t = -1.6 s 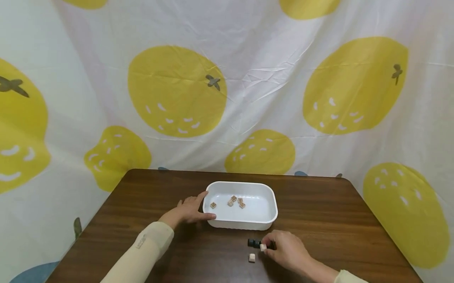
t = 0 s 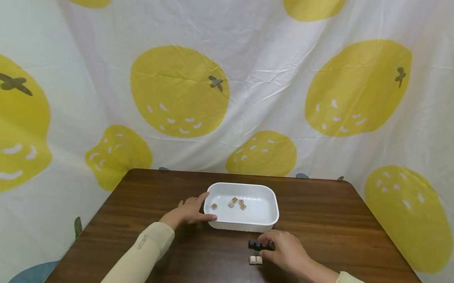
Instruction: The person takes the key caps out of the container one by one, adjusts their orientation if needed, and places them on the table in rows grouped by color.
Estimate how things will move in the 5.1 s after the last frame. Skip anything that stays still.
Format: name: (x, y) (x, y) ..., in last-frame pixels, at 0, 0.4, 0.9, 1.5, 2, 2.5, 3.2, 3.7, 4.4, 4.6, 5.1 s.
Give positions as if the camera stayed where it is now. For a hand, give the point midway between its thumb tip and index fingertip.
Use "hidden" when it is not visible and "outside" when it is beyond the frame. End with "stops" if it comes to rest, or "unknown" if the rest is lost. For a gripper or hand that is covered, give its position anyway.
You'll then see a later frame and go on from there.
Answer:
pale pink key cap: (231, 205) (231, 205) (231, 205) (231, 205) (231, 205) (231, 205) (231, 205) (231, 204) (236, 207) (236, 216) (242, 261)
left hand: (215, 201) (215, 201) (215, 201) (216, 201) (218, 197) (231, 196) (234, 200) (234, 204) (239, 206) (239, 215) (245, 256)
right hand: (260, 241) (257, 221) (267, 200) (271, 204) stops

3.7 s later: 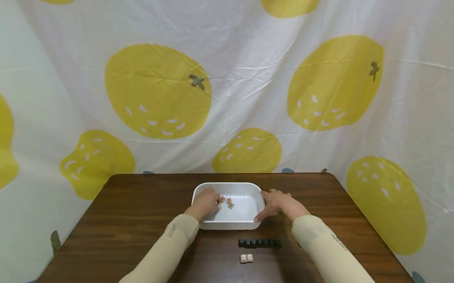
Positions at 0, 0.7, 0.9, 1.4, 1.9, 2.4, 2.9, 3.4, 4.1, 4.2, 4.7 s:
pale pink key cap: (219, 204) (224, 207) (224, 216) (231, 260) (236, 259) stops
left hand: (222, 203) (226, 205) (227, 214) (234, 255) (238, 254) (239, 253) (239, 254) (216, 201) (206, 199) (205, 200) (207, 204)

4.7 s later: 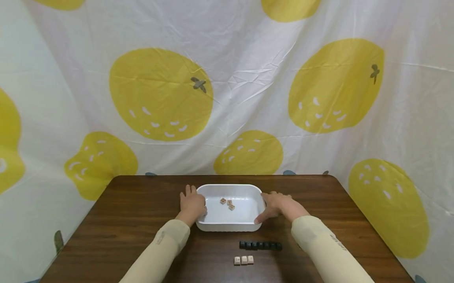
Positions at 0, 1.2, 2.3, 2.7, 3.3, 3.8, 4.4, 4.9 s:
pale pink key cap: hidden (212, 198) (217, 195) (218, 193) (217, 191) (218, 194) (219, 196) (222, 218)
left hand: (208, 205) (217, 197) (221, 194) (223, 192) (222, 189) (224, 191) (226, 194) (228, 216)

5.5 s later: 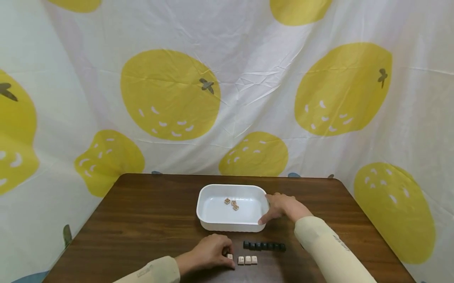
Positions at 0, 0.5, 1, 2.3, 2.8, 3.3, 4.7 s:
left hand: (236, 254) (235, 255) (235, 255) (236, 208) (231, 189) (230, 196) (230, 193)

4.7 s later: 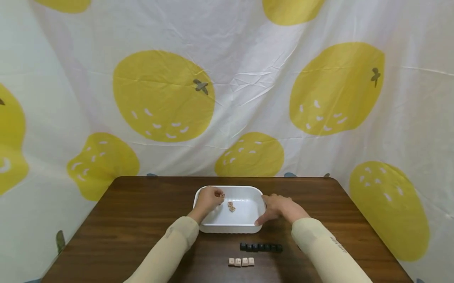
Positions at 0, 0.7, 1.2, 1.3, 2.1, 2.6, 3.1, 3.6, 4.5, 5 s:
pale pink key cap: (222, 196) (223, 195) (222, 197) (222, 197) (223, 200) (222, 216) (221, 248) (224, 259) stops
left hand: (226, 194) (227, 194) (226, 195) (225, 195) (229, 198) (227, 213) (226, 245) (228, 257) (231, 256) (232, 213)

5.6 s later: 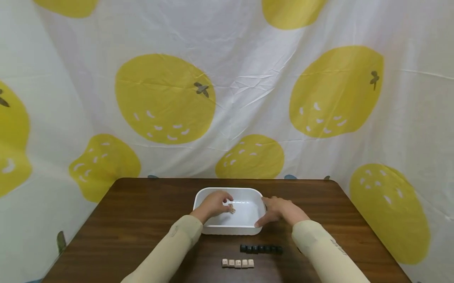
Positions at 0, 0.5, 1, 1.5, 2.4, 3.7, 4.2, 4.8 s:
pale pink key cap: (232, 211) (232, 212) (231, 212) (231, 210) (228, 205) (225, 200) (222, 208) (214, 236)
left hand: (234, 202) (234, 209) (234, 209) (234, 206) (231, 202) (231, 196) (228, 206) (220, 233)

